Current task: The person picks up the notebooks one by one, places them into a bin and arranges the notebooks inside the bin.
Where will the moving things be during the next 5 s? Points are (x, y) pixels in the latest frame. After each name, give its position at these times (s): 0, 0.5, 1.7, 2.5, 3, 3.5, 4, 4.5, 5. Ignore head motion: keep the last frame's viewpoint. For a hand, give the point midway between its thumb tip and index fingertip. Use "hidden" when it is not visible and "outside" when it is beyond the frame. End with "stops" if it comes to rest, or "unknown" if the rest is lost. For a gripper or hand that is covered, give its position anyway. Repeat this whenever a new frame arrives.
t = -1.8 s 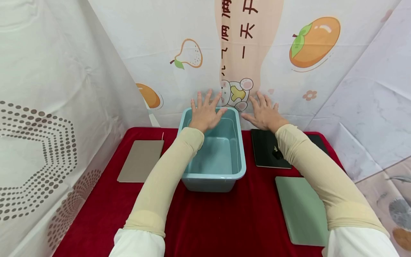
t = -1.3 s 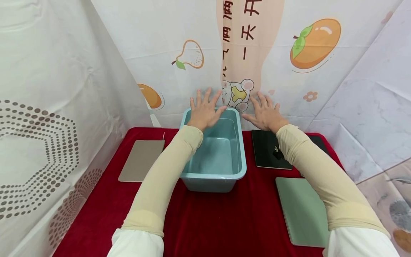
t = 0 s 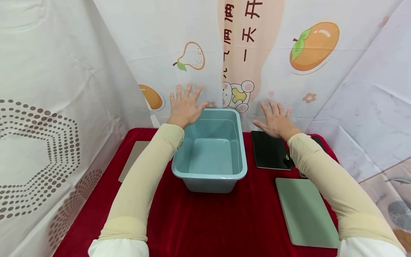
right hand: (257, 112) (262, 118) (268, 133) (273, 140) (274, 146) (276, 149) (277, 153) (277, 155) (279, 155)

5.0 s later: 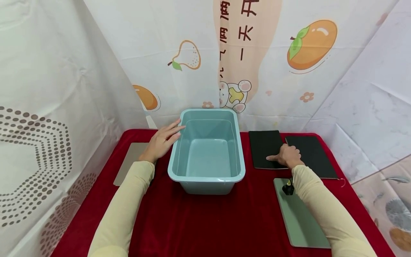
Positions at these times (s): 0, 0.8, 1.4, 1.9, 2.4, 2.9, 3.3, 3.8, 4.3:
black notebook: (267, 149) (269, 149) (269, 148) (269, 148) (269, 147) (271, 145) (274, 141) (275, 136) (276, 131)
right hand: (277, 155) (279, 148) (280, 145) (282, 142) (282, 140) (286, 138) (287, 133) (290, 129) (292, 123)

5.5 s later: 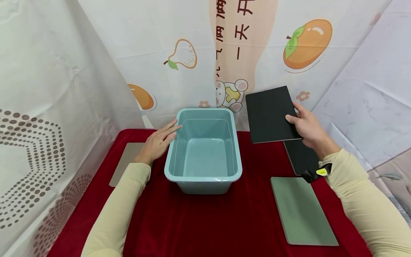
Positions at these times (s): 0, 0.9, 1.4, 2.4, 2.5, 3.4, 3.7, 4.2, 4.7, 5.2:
black notebook: (272, 116) (261, 110) (250, 109) (232, 108) (230, 109) (218, 116) (215, 119) (210, 125) (207, 128) (204, 129)
right hand: (288, 106) (276, 101) (265, 99) (243, 97) (242, 98) (229, 104) (226, 107) (219, 112) (215, 114) (210, 117)

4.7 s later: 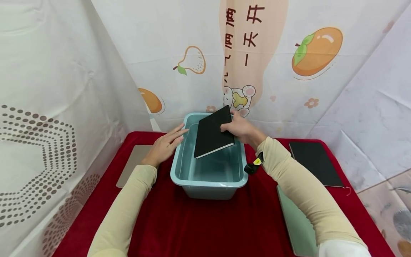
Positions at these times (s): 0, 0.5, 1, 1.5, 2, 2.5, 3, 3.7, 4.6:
black notebook: (214, 132) (211, 133) (207, 136) (204, 139) (202, 141) (200, 143) (202, 148) (201, 151) (201, 154)
right hand: (223, 119) (218, 121) (215, 123) (211, 126) (209, 127) (207, 128) (207, 134) (207, 138) (208, 141)

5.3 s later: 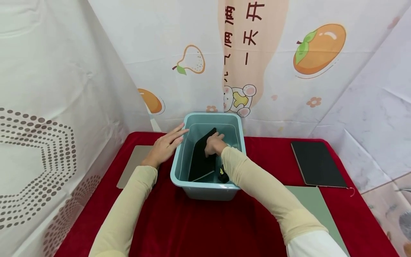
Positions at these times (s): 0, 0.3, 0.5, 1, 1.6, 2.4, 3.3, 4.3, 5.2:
black notebook: (203, 156) (204, 156) (204, 157) (208, 162) stops
right hand: (207, 148) (209, 147) (208, 145) (205, 144) (203, 130) (200, 121) (206, 117) (216, 119) (228, 125)

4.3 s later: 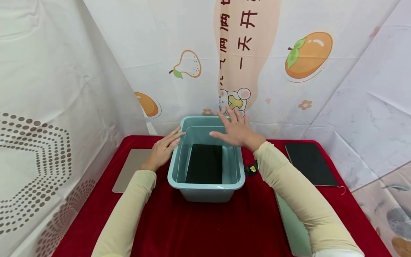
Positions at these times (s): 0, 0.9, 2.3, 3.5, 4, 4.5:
right hand: (212, 121) (224, 127) (251, 142) (279, 151) (289, 156) (296, 163)

